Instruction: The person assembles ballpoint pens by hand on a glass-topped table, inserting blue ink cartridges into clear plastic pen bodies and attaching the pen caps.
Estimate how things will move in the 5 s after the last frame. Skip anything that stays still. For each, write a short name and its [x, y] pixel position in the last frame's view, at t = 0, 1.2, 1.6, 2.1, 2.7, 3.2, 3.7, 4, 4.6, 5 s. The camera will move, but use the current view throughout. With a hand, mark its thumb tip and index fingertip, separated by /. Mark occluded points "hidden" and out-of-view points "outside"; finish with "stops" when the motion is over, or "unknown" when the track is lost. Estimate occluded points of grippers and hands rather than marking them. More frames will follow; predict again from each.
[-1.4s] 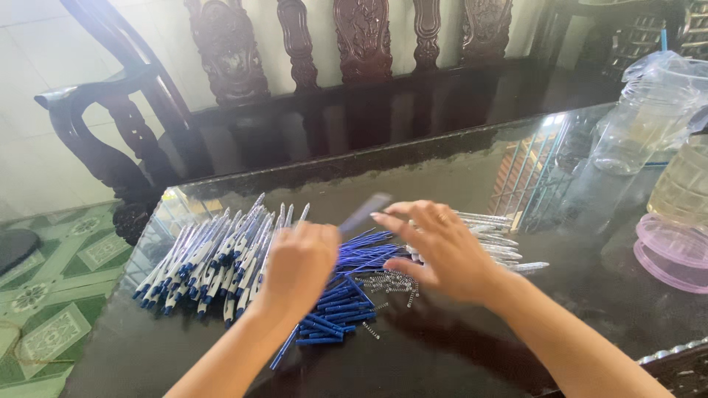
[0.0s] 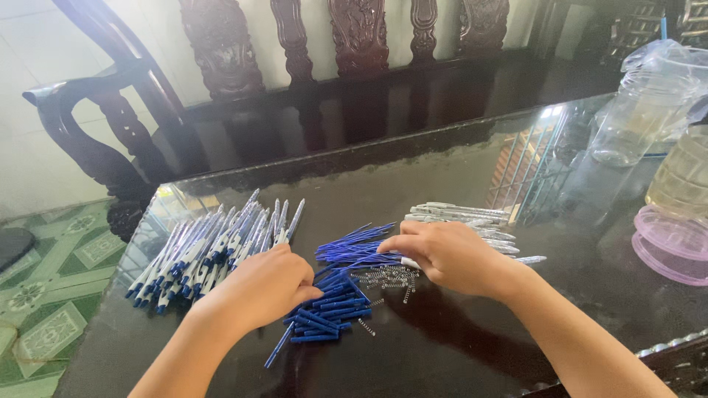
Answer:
clear pen with white grip: [426, 265] [436, 261] [440, 244] hidden hidden hidden hidden hidden hidden hidden
clear pen with white grip: [294, 223] [294, 223] [294, 223] [308, 217] [380, 257] [426, 253] [429, 252] [442, 244] hidden hidden
clear pen with white grip: [282, 221] [282, 221] [282, 221] [282, 221] [282, 221] [282, 221] [282, 221] [282, 221] [282, 221] [305, 224]
left hand: [320, 294]/[284, 304] [290, 253]/[282, 239] [287, 246]/[281, 237] [291, 246]/[284, 230] [360, 254]/[347, 272] [341, 273]/[319, 287] [358, 277]/[340, 259] [333, 247]/[329, 251] [338, 255]/[323, 247] [306, 252]/[294, 248]
right hand: [403, 253]/[381, 251] [430, 272]/[417, 273] [430, 252]/[421, 239] [412, 247]/[409, 231] [387, 260]/[389, 254] [400, 263]/[373, 266] [404, 257]/[381, 257] [429, 240]/[403, 237] [432, 268]/[406, 270] [440, 246]/[428, 245]

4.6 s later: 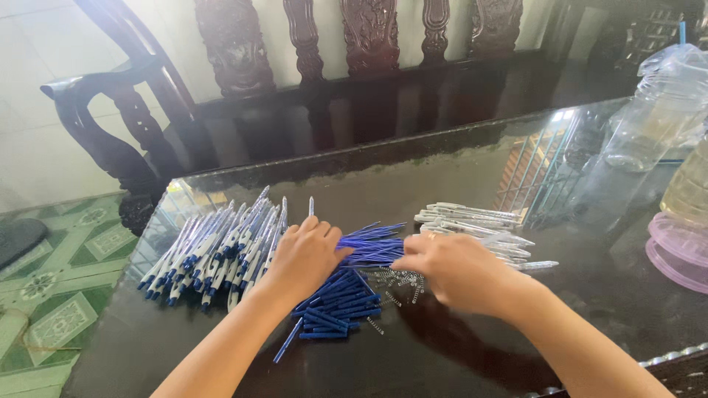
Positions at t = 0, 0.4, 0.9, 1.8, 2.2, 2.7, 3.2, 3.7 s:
clear pen with white grip: [311, 210] [319, 220] [333, 212] [419, 253] [434, 255] [471, 240] hidden hidden
left hand: [347, 253]/[332, 245] [314, 250]/[303, 245] [305, 233]/[299, 232] [376, 280]/[358, 279] [343, 295]/[316, 284] [327, 241]/[326, 247] [295, 250]/[285, 241] [292, 266]/[284, 260]
right hand: [441, 269]/[415, 270] [450, 247]/[438, 246] [435, 242]/[430, 223] [409, 270]/[375, 264] [416, 251]/[397, 253] [434, 238]/[430, 238] [441, 250]/[433, 251] [421, 247]/[423, 230]

